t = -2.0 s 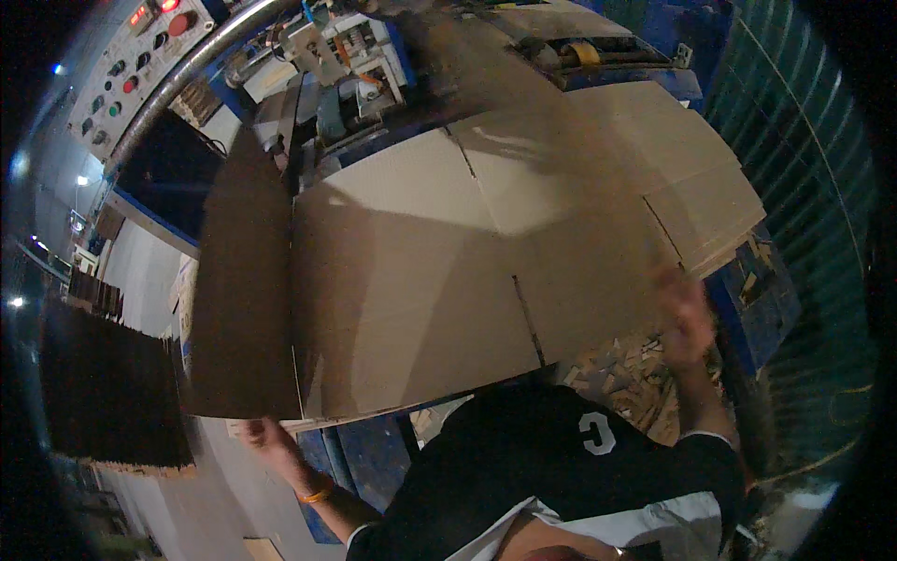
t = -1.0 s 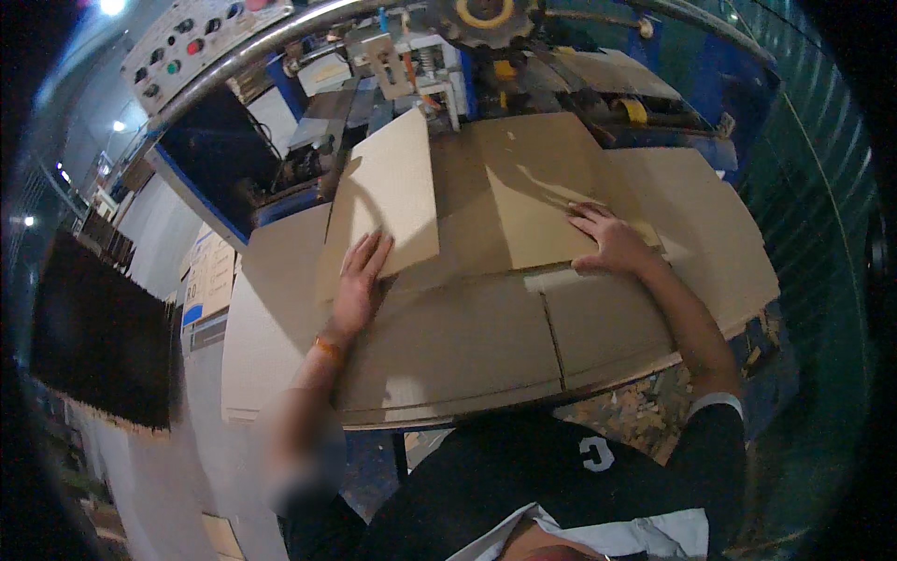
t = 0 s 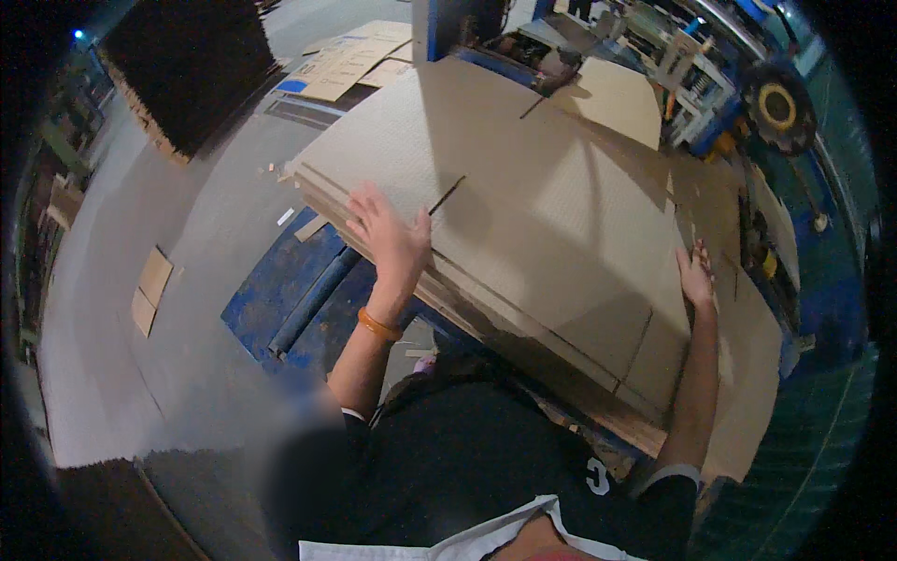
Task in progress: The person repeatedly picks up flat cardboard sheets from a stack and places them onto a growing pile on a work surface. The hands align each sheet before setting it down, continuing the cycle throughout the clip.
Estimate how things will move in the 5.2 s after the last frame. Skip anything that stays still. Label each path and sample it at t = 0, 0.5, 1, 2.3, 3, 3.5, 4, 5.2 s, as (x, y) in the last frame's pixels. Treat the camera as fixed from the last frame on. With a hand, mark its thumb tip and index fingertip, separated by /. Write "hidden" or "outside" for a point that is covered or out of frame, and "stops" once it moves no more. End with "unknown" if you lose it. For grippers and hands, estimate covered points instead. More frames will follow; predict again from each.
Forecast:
brown slotted cardboard sheet: (561, 238) (590, 219) (639, 271) (656, 189) (704, 158) hidden hidden hidden
brown slotted cardboard sheet: hidden (522, 301) (522, 301) (522, 301) (663, 288) (667, 256) (697, 284) (688, 221)
left hand: (422, 209)/(367, 179) (413, 126)/(343, 89) (350, 146)/(352, 135) (573, 158)/(598, 143) (340, 182)/(318, 168) (376, 145)/(336, 114) (347, 144)/(347, 133) (533, 211)/(571, 192)
right hand: (673, 254)/(693, 241) (732, 427)/(744, 447) (737, 469)/(752, 470) (691, 297)/(699, 283) (710, 435)/(725, 447) (731, 451)/(736, 453) (728, 472)/(740, 466) (679, 350)/(698, 316)

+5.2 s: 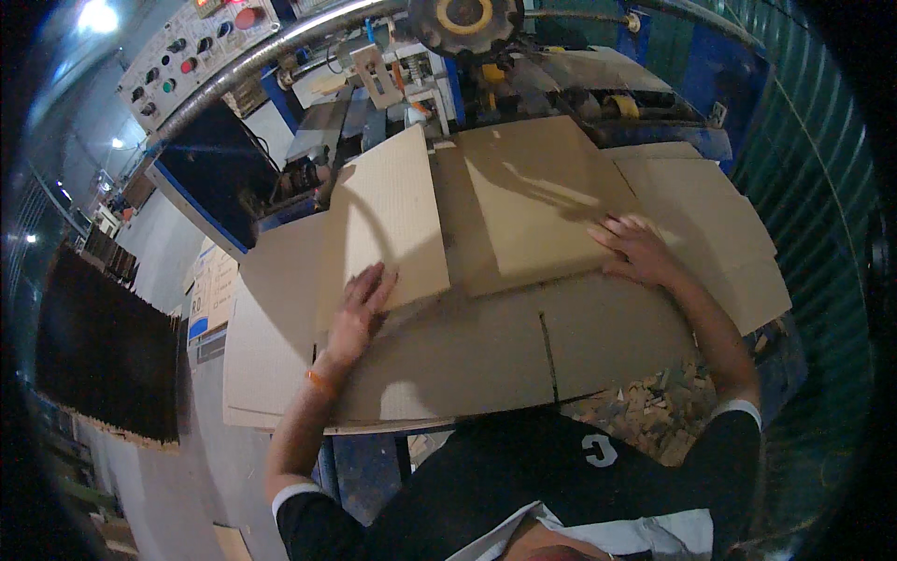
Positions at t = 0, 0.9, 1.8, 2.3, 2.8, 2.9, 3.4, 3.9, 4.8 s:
brown slotted cardboard sheet: (491, 330) (472, 285) (458, 300) (466, 284) (457, 205) (461, 185) (476, 111) hidden hidden
brown slotted cardboard sheet: hidden hidden (686, 238) (686, 238) (686, 238) (686, 238) (686, 238) (501, 270) (488, 294)
left hand: (386, 311)/(393, 275) (276, 378)/(245, 381) (318, 389)/(314, 366) (378, 398)/(393, 368) (367, 290)/(377, 256) (368, 262)/(378, 230) (273, 333)/(239, 323) (256, 367)/(226, 379) (367, 401)/(374, 377)
right hand: (606, 273)/(595, 232) (780, 290)/(779, 287) (615, 373)/(602, 364) (612, 375)/(600, 339) (580, 259)/(577, 219) (571, 232)/(570, 198) (665, 262)/(683, 236) (722, 273)/(747, 266) (618, 393)/(605, 374)

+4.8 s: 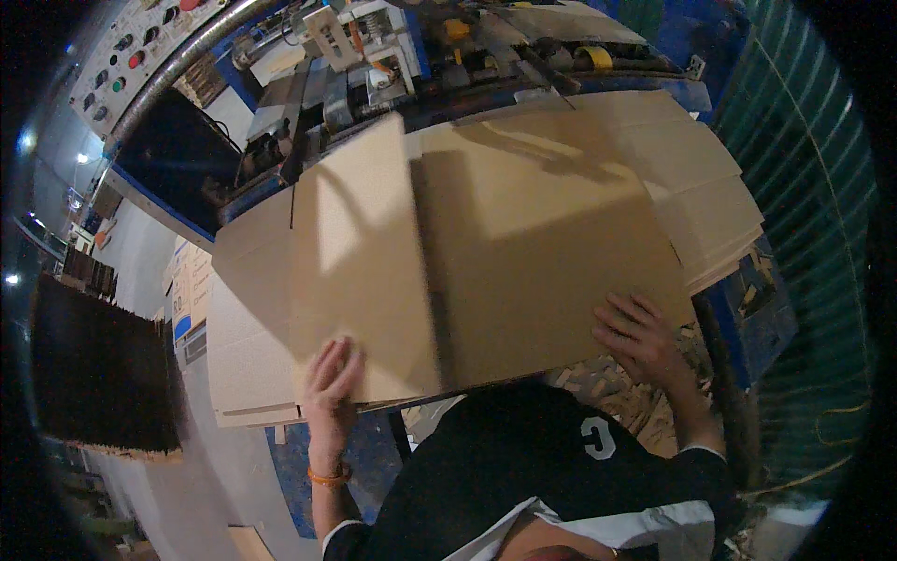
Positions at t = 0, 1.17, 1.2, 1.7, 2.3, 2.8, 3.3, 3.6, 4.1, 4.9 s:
brown slotted cardboard sheet: (469, 252) (434, 67) (434, 67) hidden hidden hidden hidden hidden hidden hidden
brown slotted cardboard sheet: (687, 182) (687, 182) (687, 182) (497, 214) (457, 206) (477, 257) (457, 242) (444, 193) (435, 126) hidden
brown slotted cardboard sheet: hidden hidden hidden hidden (461, 324) (461, 324) (461, 324) (461, 324) (461, 324) (475, 224)
left hand: (354, 380)/(358, 354) (296, 261)/(273, 233) (284, 279)/(255, 254) (231, 360)/(204, 369) (133, 325)/(108, 338) (225, 399)/(215, 391) (366, 372)/(383, 341) (348, 317)/(357, 276) (346, 202)/(340, 164) (199, 387)/(185, 396)
right hand: (614, 348)/(600, 329) (590, 191)/(600, 158) (608, 200)/(621, 167) (685, 218)/(694, 207) (740, 190)/(742, 183) (727, 310)/(739, 284) (618, 327)/(605, 301) (592, 245)/(580, 215) (534, 158)/(526, 138) (721, 219)/(737, 219)

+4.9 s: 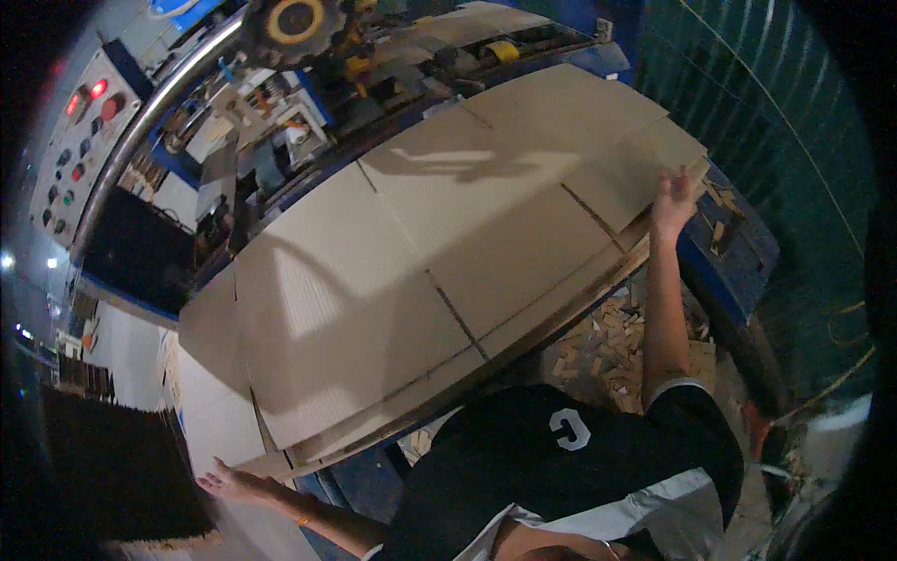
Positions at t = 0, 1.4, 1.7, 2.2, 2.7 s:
brown slotted cardboard sheet: (406, 252) (371, 235) (351, 189) (320, 149) hidden
brown slotted cardboard sheet: hidden (404, 285) (404, 285) (404, 285) (377, 283)
left hand: (207, 461)/(198, 472) (322, 367)/(309, 327) (291, 276)/(288, 240) (244, 444)/(222, 465) (242, 443)/(232, 464)
right hand: (658, 171)/(676, 165) (530, 247)/(510, 224) (481, 185)/(470, 167) (643, 191)/(647, 167) (643, 168)/(651, 148)

